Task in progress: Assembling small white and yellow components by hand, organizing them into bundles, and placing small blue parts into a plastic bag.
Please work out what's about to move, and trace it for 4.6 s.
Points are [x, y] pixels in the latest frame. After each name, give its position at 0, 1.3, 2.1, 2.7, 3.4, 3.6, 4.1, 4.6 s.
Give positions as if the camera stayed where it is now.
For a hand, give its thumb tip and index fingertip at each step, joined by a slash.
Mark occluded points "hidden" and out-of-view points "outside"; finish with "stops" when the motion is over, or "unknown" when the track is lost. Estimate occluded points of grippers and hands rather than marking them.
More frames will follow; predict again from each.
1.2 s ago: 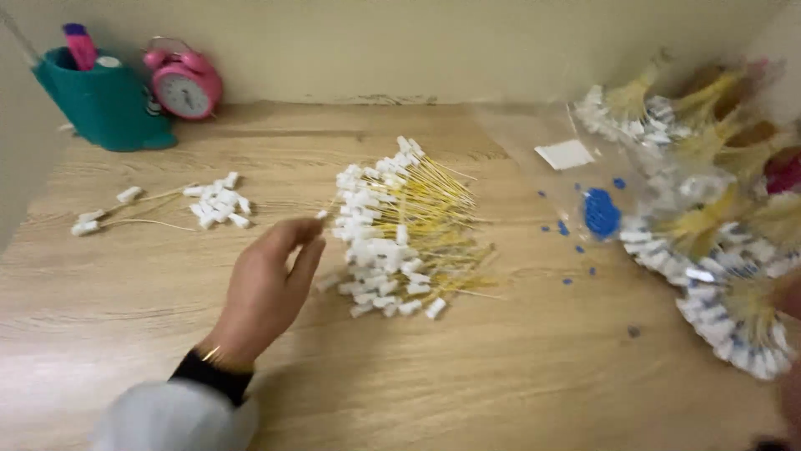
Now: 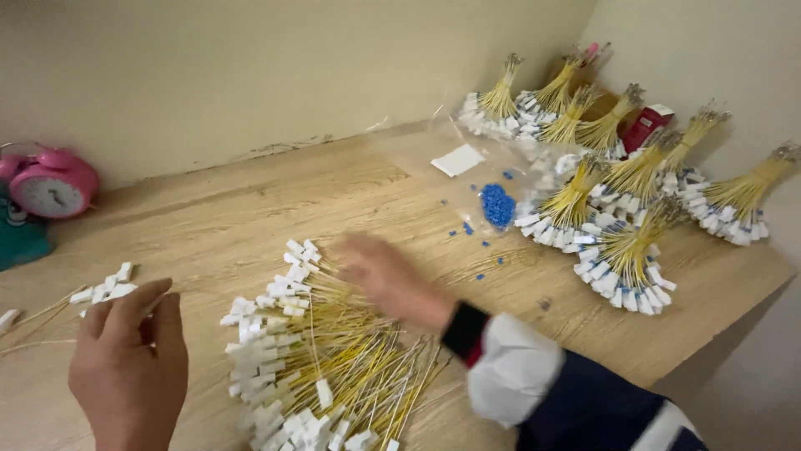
clear plastic bag with white label: [463, 165] [435, 153] [420, 160] [420, 144] [374, 95] [363, 102] [336, 101] [323, 81]
bunch of small blue parts: [497, 205] hidden [430, 216] [455, 211] [414, 182] [408, 192] [397, 188] [417, 137]
left hand: [166, 298]/[164, 284] [284, 301]/[289, 286] [367, 180]/[338, 194] [389, 144]/[383, 143] [349, 83]/[353, 86] [328, 88]/[329, 93] [296, 97]/[298, 101] [281, 143]/[276, 133]
right hand: [343, 272]/[336, 245] [456, 186]/[460, 189] [421, 195]/[422, 197] [471, 126]/[491, 129] [435, 116]/[432, 126] [428, 126]/[430, 130] [442, 135]/[444, 136] [464, 77]/[467, 77]

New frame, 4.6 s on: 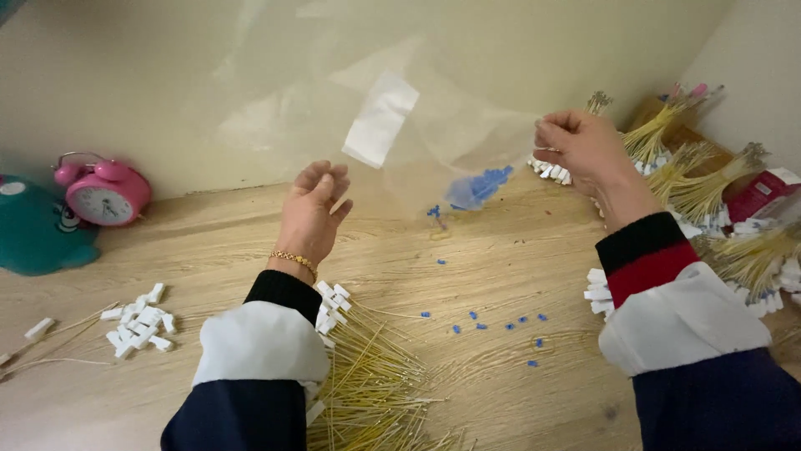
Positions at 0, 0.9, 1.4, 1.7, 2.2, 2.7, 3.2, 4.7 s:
clear plastic bag with white label: [382, 115] [380, 125] [377, 128] [377, 136] [351, 151] [353, 180] [347, 170] [338, 169]
bunch of small blue parts: [477, 189] [475, 212] [476, 218] [470, 254] [461, 267] [450, 287] stops
left hand: [329, 176]/[325, 165] [335, 193]/[335, 181] [336, 196]/[336, 185] [354, 194]/[345, 189] [342, 196]/[339, 197] [333, 206]/[345, 206] [333, 208]/[339, 205] [350, 200]/[357, 210]
right hand: [540, 123]/[544, 123] [545, 141]/[546, 134] [542, 137]/[542, 131] [533, 133]/[532, 129] [514, 127]/[513, 124] [474, 193]/[480, 167] [464, 195]/[459, 193] [467, 205]/[468, 198]

